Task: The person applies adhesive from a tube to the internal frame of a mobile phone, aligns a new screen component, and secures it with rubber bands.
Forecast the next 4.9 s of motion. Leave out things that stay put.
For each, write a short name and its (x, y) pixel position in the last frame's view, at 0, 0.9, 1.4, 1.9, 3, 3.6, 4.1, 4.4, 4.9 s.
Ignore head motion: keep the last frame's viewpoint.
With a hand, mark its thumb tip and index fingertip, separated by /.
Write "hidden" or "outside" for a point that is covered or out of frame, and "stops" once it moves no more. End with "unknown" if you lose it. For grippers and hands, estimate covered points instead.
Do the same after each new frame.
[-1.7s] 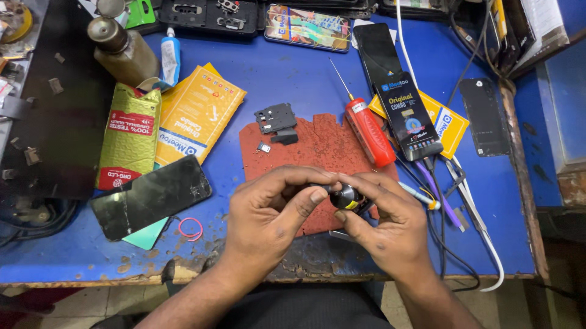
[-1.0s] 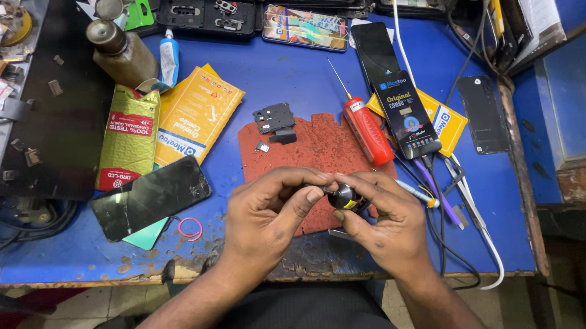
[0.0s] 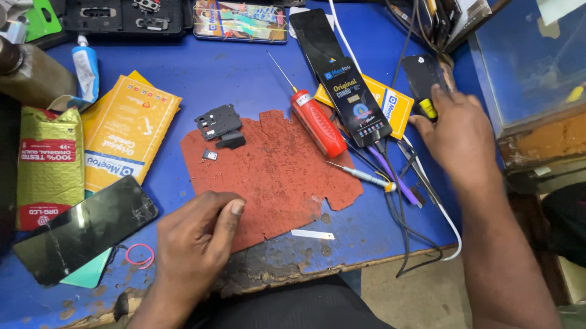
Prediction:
black and yellow glue tube: (428, 109) (425, 120) (422, 128) stops
opened phone with exposed battery: (355, 102) (353, 103) (229, 202) (219, 210) (240, 234) (227, 230) (206, 218) (209, 219) (219, 217)
black charging cable: (403, 215) (403, 215) (364, 237) (312, 229) (382, 234) (382, 234) (382, 234) (382, 234) hidden
left hand: (239, 203)/(237, 205) (209, 216)/(212, 216) (249, 209)/(247, 162) (228, 205)/(233, 169) (267, 233)/(264, 211) (249, 228)/(255, 198) (227, 214)/(224, 174) (227, 213)/(224, 174) (238, 211)/(229, 176)
right hand: (415, 119)/(431, 88) (356, 110)/(354, 93) (257, 235)/(242, 208) (298, 236)/(303, 217) (259, 216)/(254, 202) (286, 210)/(286, 191) (284, 223)/(287, 217) (286, 223)/(300, 208) (281, 229)/(280, 190)

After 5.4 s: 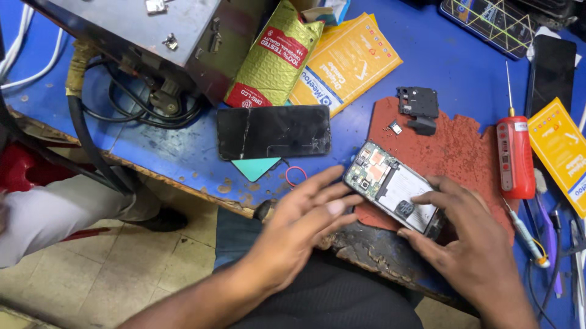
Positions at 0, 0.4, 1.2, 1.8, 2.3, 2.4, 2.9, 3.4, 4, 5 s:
opened phone with exposed battery: (396, 192) (391, 195) (391, 194) (395, 194) (387, 193) (388, 193) (398, 196) (391, 201) (383, 207) (376, 221)
cracked old phone screen: (274, 132) (276, 132) (252, 125) (270, 149) (253, 132) (257, 132) (275, 130) (262, 137) stops
left hand: (337, 202)/(346, 171) (275, 176)/(262, 124) (225, 143)/(222, 119) (218, 151)/(246, 152) (233, 145)/(224, 107) (236, 144)/(221, 101) (260, 159)/(263, 135) (296, 194)/(306, 173) (392, 261)/(384, 157) (382, 276)/(364, 163)
right hand: (406, 234)/(424, 197) (401, 243)/(412, 204) (417, 228)/(431, 205) (407, 227)/(417, 207) (410, 224)/(428, 191) (404, 230)/(426, 187) (400, 241)/(426, 174) (397, 246)/(421, 171) (386, 268)/(455, 187) (402, 292)/(500, 225)

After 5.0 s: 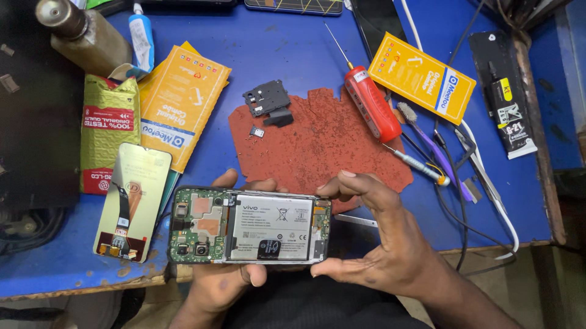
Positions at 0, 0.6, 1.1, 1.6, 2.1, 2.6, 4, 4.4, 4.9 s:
opened phone with exposed battery: (250, 228) (248, 247) (240, 259) (235, 251) (226, 235) (221, 230) (243, 224) (246, 222) (244, 227)
metal tweezers: (478, 169) (478, 169) (478, 169) (478, 169) (478, 169) (478, 169) outside (478, 204) (430, 236)
left hand: (261, 279)/(233, 176) (261, 303)/(235, 189) (260, 310)/(233, 209) (254, 302)/(229, 203) (254, 274)/(217, 195) (248, 267)/(216, 191) (250, 264)/(232, 180) (233, 256)/(242, 172) (233, 261)/(240, 174)
right hand: (315, 272)/(345, 177) (319, 289)/(351, 195) (316, 296)/(323, 215) (350, 257)/(356, 199) (363, 236)/(368, 228) (405, 208)/(408, 195) (575, 180)/(578, 177) (438, 217)/(458, 210) (365, 229)/(398, 217)

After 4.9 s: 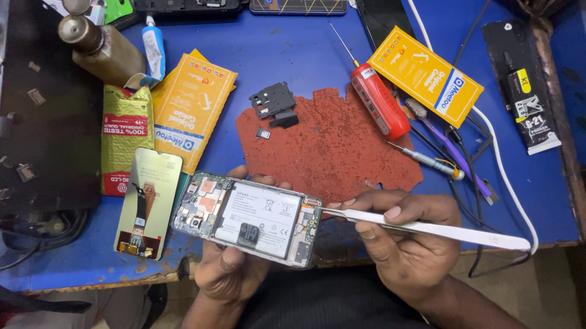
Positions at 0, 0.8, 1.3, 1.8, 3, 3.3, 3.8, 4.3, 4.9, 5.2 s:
opened phone with exposed battery: (246, 220) (248, 242) (255, 249) (251, 253) (273, 205) (282, 172) (284, 166) (276, 180) (241, 215) (239, 218)
new screen with yellow backing: hidden hidden hidden hidden (244, 229) (267, 202) (262, 201) (259, 206) (226, 240) (221, 243)
metal tweezers: (426, 228) (401, 180) (385, 181) (375, 184) (361, 189) (349, 171) (350, 167) (350, 177) (427, 191) (402, 214)
left hand: (233, 252)/(244, 170) (253, 294)/(250, 191) (260, 303)/(251, 197) (255, 307)/(251, 200) (287, 253)/(254, 175) (289, 229)/(264, 175) (282, 221)/(256, 165) (283, 224)/(265, 172) (235, 245)/(247, 161) (218, 247)/(246, 162)
right hand: (364, 223)/(397, 210) (365, 212)/(378, 190) (371, 205)/(373, 188) (366, 206)/(365, 189) (325, 255)/(328, 176) (332, 215)/(313, 181) (333, 210)/(312, 180) (324, 227)/(307, 187) (464, 164)/(400, 198) (372, 228)/(383, 214)

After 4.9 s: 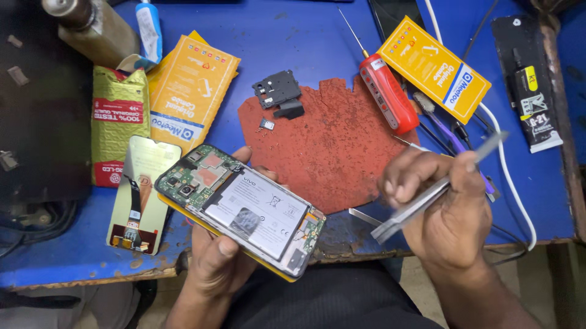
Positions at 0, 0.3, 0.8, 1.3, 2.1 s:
new screen with yellow backing: (224, 236) (219, 239) (219, 241) (225, 243) (256, 258)
metal tweezers: (440, 187) (410, 210) (420, 231) (355, 269) (393, 274)
left hand: (234, 242)/(245, 153) (216, 244)/(244, 153) (218, 244)/(244, 154) (211, 237)/(254, 160) (223, 250)/(249, 163)
right hand: (475, 159)/(406, 193) (376, 224)/(388, 209) (366, 234)/(391, 220) (343, 276)/(369, 280) (370, 279)/(364, 256)

